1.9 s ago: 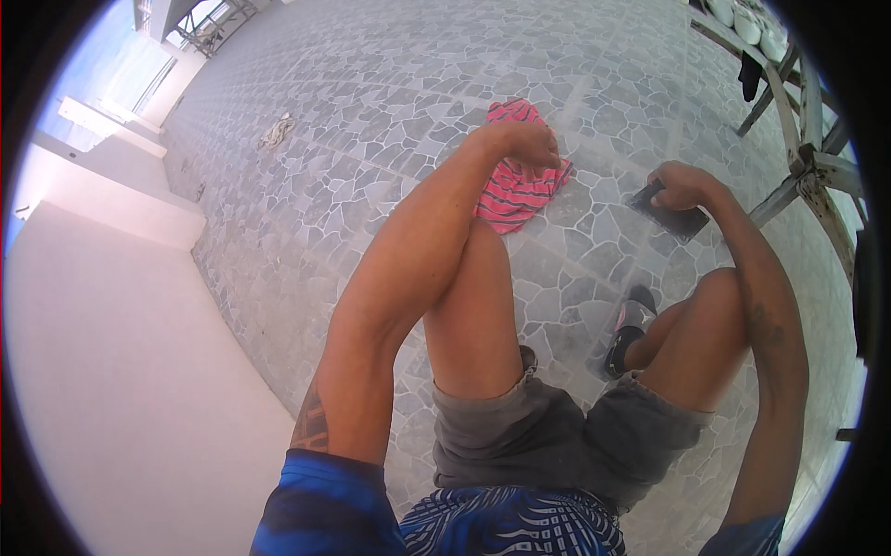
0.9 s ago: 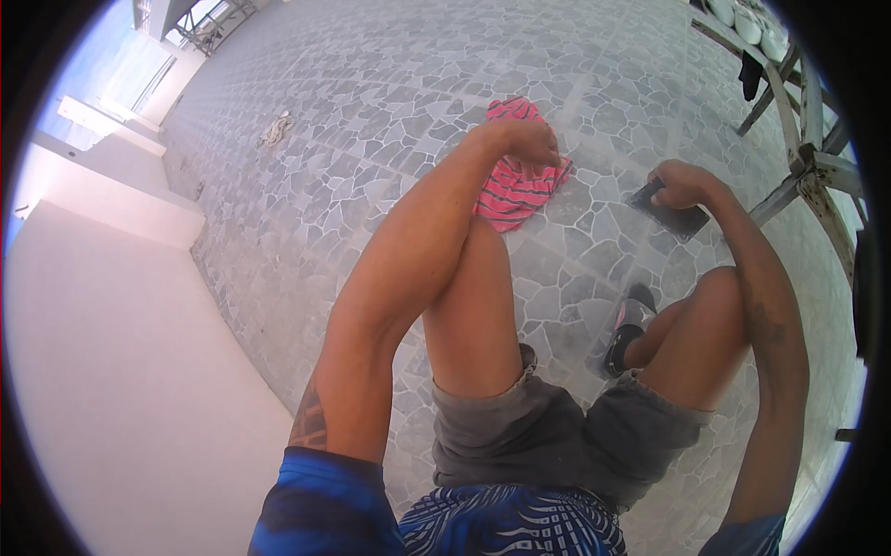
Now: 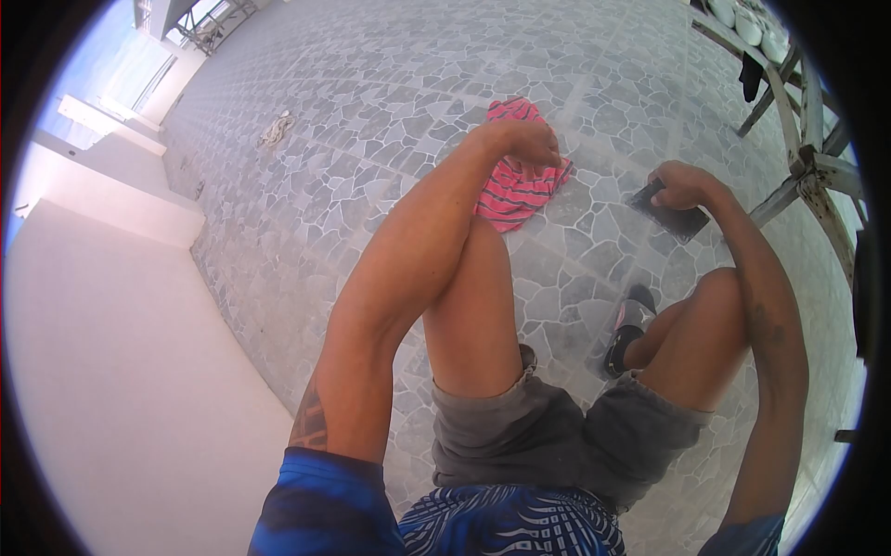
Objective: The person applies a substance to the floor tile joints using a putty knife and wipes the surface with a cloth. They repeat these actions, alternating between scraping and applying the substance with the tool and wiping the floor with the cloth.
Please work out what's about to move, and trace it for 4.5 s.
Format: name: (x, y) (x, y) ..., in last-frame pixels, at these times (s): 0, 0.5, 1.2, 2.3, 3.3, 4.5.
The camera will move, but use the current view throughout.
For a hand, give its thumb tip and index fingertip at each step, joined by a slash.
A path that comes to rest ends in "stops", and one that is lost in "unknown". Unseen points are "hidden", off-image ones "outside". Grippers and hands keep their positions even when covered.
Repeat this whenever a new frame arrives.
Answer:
pink striped cloth: (519, 183) (519, 183) (519, 183) (519, 183) (519, 183) (534, 132)
black-handled putty knife: (670, 214) (670, 214) (668, 213) (645, 180) (680, 136) (645, 77)
green can with yellow label: hidden hidden (491, 364) (551, 380) (582, 283) (564, 292)
left hand: (558, 163)/(547, 170) (559, 163)/(547, 170) (538, 240)/(522, 233) (564, 402)/(558, 399) (576, 282)/(574, 284) (554, 138)/(540, 115)
right hand: (659, 203)/(654, 185) (661, 204)/(656, 187) (666, 199)/(663, 190) (657, 178)/(656, 178) (680, 131)/(679, 128) (658, 76)/(654, 74)

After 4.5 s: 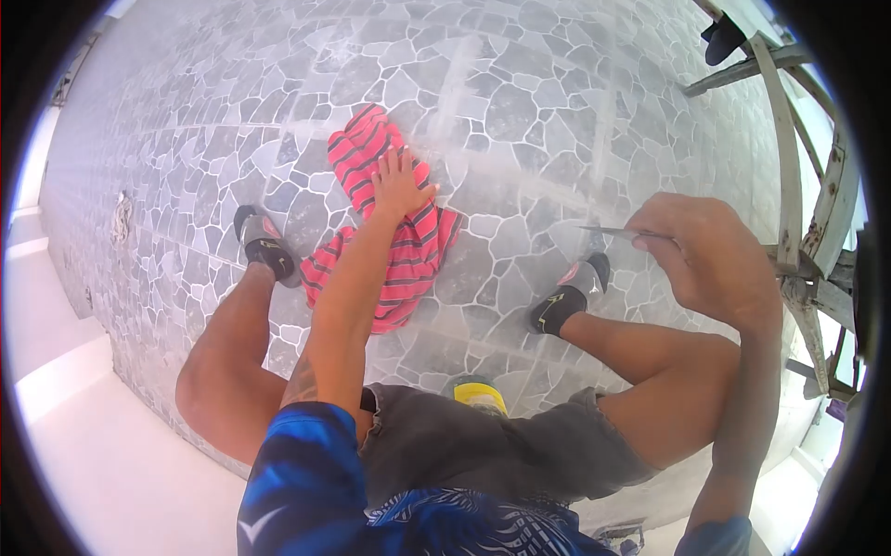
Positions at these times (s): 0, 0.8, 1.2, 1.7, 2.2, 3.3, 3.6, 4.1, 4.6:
pink striped cloth: (397, 229) (408, 231) (351, 332) (381, 246) (349, 332) (406, 284) (359, 203) (118, 224) (351, 196)
black-handled putty knife: (624, 234) (571, 223) (584, 229) (565, 229) (578, 231) (668, 221) (695, 231) (715, 203) (618, 228)
left hand: (430, 186)/(403, 152) (437, 196)/(436, 163) (395, 338)/(396, 302) (427, 219)/(423, 186) (397, 321)/(386, 286) (427, 224)/(424, 193) (267, 119)/(270, 70) unknown
right hand: (654, 242)/(646, 229) (605, 234)/(597, 218) (619, 222)/(610, 217) (587, 231)/(584, 225) (604, 227)/(600, 218) (673, 211)/(670, 196) (702, 221)/(698, 200) (723, 198)/(719, 167) (621, 242)/(615, 226)

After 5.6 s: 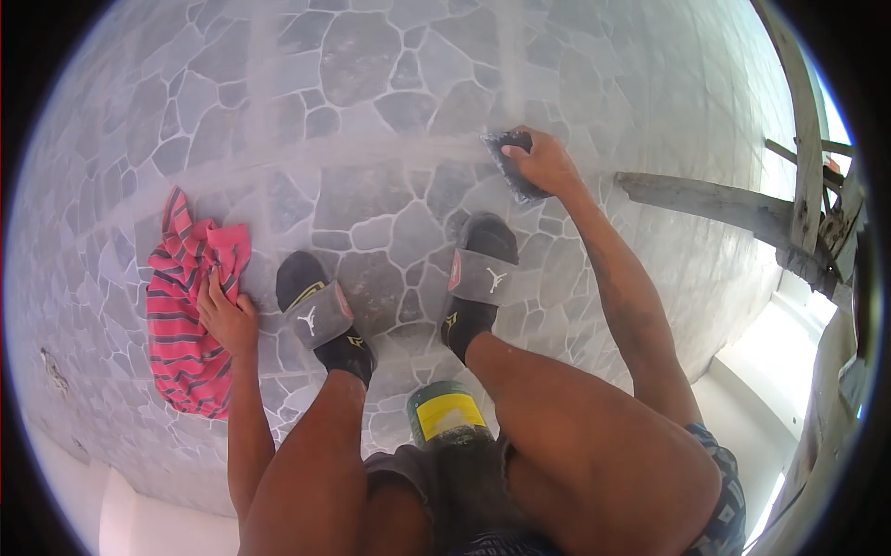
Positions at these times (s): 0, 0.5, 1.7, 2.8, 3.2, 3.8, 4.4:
black-handled putty knife: (517, 165) (511, 153) (531, 167) (531, 160) (481, 180) (498, 179) (485, 191)
right hand: (515, 150)/(518, 139) (508, 138)/(509, 126) (519, 144)/(518, 134) (523, 145)/(522, 131) (497, 197)/(475, 174) (496, 189)/(474, 167) (495, 192)/(469, 169)

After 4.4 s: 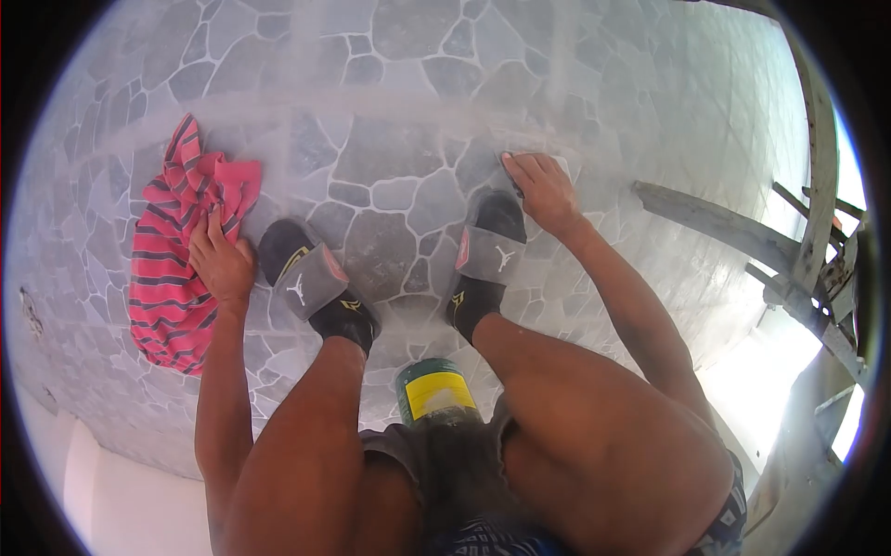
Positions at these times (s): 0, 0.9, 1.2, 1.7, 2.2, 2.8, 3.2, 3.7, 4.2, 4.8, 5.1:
black-handled putty knife: (518, 171) (462, 151) (446, 142) (408, 149) (364, 163) (328, 148) (408, 81) (410, 86) (396, 87) (354, 54) (341, 68)
right hand: (526, 174)/(507, 146) (472, 163)/(456, 139) (457, 154)/(439, 129) (421, 155)/(401, 132) (372, 151)/(351, 127) (336, 148)/(319, 133) (395, 69)/(395, 60) (394, 81)/(390, 73) (381, 69)/(380, 60) (332, 61)/(329, 52) (318, 61)/(319, 53)

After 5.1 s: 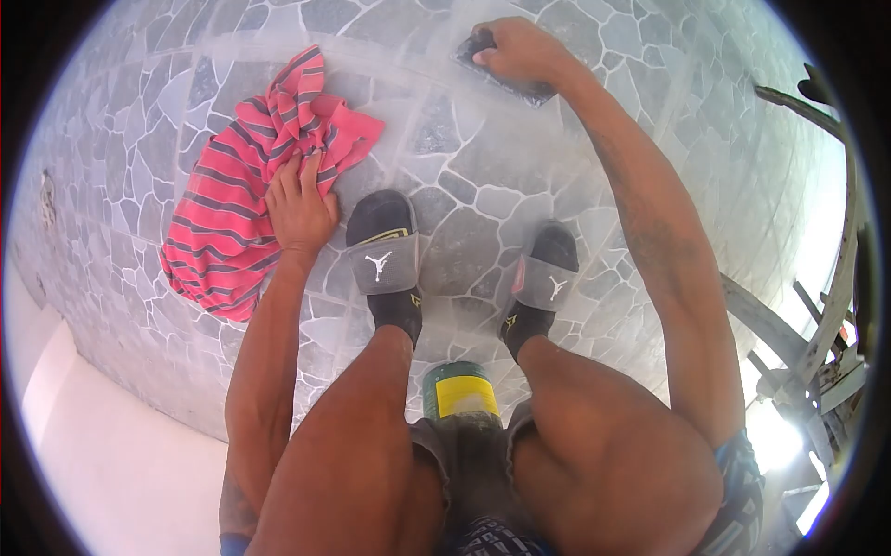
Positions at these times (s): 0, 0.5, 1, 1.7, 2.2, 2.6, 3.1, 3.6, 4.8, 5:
black-handled putty knife: (498, 69) (497, 83) (603, 134) (632, 166) (631, 156) (604, 147) (600, 130) (622, 140) (597, 143) (578, 126)
right hand: (482, 54)/(479, 46) (485, 62)/(481, 47) (607, 131)/(606, 121) (636, 164)/(635, 158) (631, 159)/(628, 148) (608, 143)/(605, 133) (605, 133)/(602, 123) (620, 142)/(616, 131) (603, 136)/(601, 123) (592, 118)/(588, 108)

